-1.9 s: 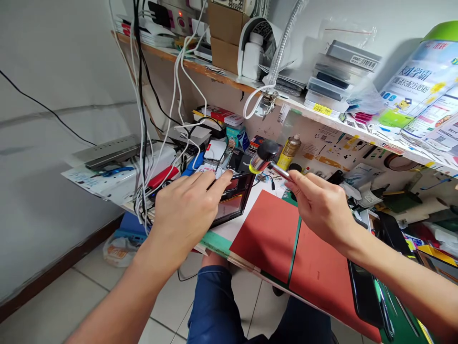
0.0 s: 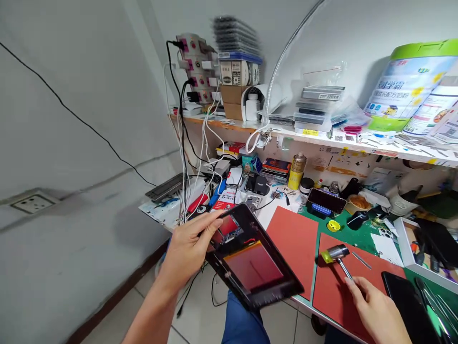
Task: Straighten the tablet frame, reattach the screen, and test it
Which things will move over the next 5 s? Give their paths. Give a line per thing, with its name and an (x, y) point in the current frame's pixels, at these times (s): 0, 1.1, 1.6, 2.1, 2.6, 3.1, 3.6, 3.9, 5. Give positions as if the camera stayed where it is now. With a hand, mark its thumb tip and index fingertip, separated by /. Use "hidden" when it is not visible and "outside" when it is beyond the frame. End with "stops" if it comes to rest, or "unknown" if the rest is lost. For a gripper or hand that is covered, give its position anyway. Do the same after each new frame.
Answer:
opened black tablet frame: (250, 262) (305, 332) (289, 343) outside outside outside outside outside (294, 323)
yellow and black mallet: (357, 291) (367, 316) stops
left hand: (221, 219)/(227, 212) (257, 274)/(257, 261) (249, 287)/(261, 280) (253, 287)/(259, 268) (263, 291)/(269, 269) (271, 297)/(275, 266) (270, 295)/(275, 274) (266, 291)/(273, 275) (257, 302)/(263, 292)
right hand: (348, 277)/(348, 287) (345, 338)/(327, 332) unknown

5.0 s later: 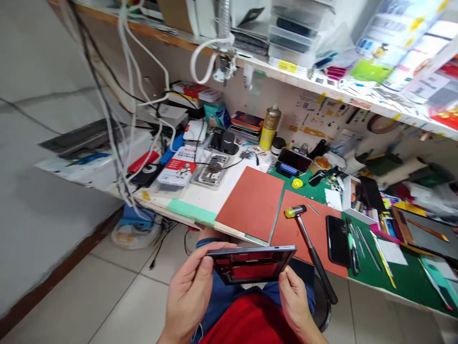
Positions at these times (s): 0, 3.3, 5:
opened black tablet frame: (250, 264) (272, 256) (284, 252)
right hand: (280, 270)/(272, 269) (304, 268)/(296, 244) unknown

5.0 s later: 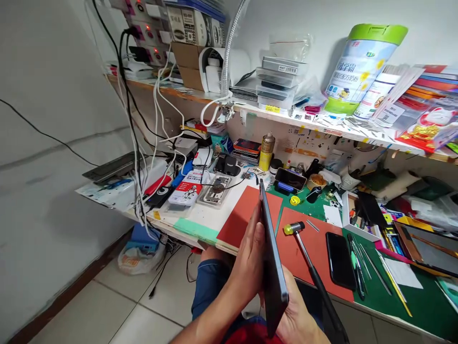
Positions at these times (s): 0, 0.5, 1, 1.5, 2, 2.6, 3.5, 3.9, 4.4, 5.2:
opened black tablet frame: (272, 263) (293, 256) (292, 257) (291, 256) (279, 250) (263, 241) (176, 227) (182, 211) (191, 212) (194, 211)
yellow and black mallet: (312, 269) (312, 269) (312, 269) (312, 269) (312, 269) (312, 269) (312, 269) (307, 266) (303, 245) (245, 181)
left hand: (258, 227)/(259, 212) (280, 211)/(281, 199) (281, 212)/(278, 198) (280, 213)/(279, 199) (271, 216)/(273, 201) (237, 248)/(239, 225) (182, 199)/(186, 205) (202, 181)/(201, 189) (206, 185)/(202, 189) (203, 188)/(200, 191)

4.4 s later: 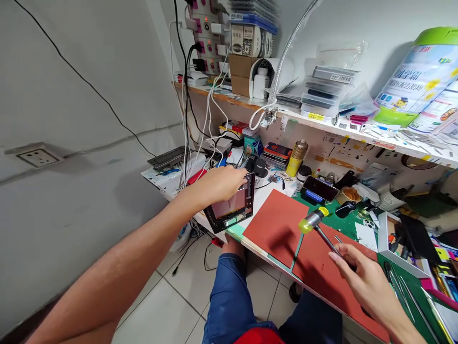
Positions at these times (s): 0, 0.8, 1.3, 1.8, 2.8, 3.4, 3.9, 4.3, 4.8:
opened black tablet frame: (230, 204) (232, 204) (232, 202) (233, 202) (233, 199) (230, 195) (246, 242) (266, 272) (282, 269)
yellow and black mallet: (342, 260) (292, 185) (286, 179) (287, 178) (297, 170) (324, 223) (326, 266) (335, 276) (335, 276)
left hand: (245, 182)/(241, 186) (242, 185)/(238, 187) (239, 185)/(238, 187) (236, 184)/(239, 186) (236, 184)/(238, 186) (237, 176)/(231, 181) (257, 200)/(239, 211) (272, 221)/(260, 234) (269, 227)/(282, 215)
right hand: (332, 254)/(331, 257) (291, 184)/(285, 181) (287, 180)/(286, 180) (287, 178)/(284, 178) (290, 173)/(288, 173) (318, 219)/(318, 231) (321, 256)/(318, 257) (296, 268)/(276, 259) (310, 285)/(297, 267)

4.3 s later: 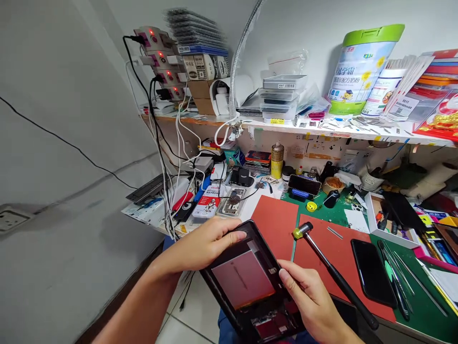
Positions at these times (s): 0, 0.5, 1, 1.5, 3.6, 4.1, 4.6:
opened black tablet frame: (249, 285) (263, 277) (260, 291) (254, 283) (256, 306) (256, 304) (254, 300)
left hand: (247, 232)/(241, 247) (248, 238)/(257, 222) (245, 242)/(262, 229) (241, 263)/(259, 257) unknown
right hand: (279, 272)/(261, 267) (291, 286)/(278, 271) (288, 287)/(275, 274) (276, 285)/(264, 274) (271, 256)/(264, 265) (266, 255)/(261, 264) (270, 256)/(265, 264)

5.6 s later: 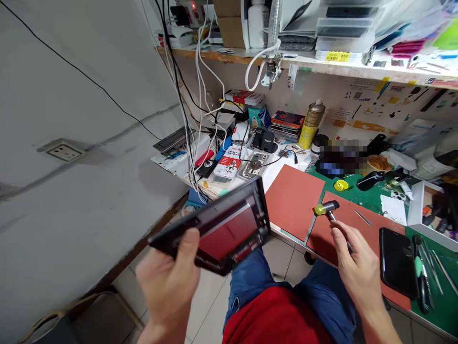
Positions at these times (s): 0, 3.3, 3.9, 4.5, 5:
opened black tablet frame: hidden (213, 201) (218, 208) (227, 202) (230, 199)
yellow and black mallet: (345, 241) (347, 184) (311, 183) (299, 187) (290, 192)
right hand: (332, 234)/(330, 226) (325, 188)/(323, 179) (280, 192)/(285, 198) (277, 195)/(272, 195) (264, 206)/(258, 202)

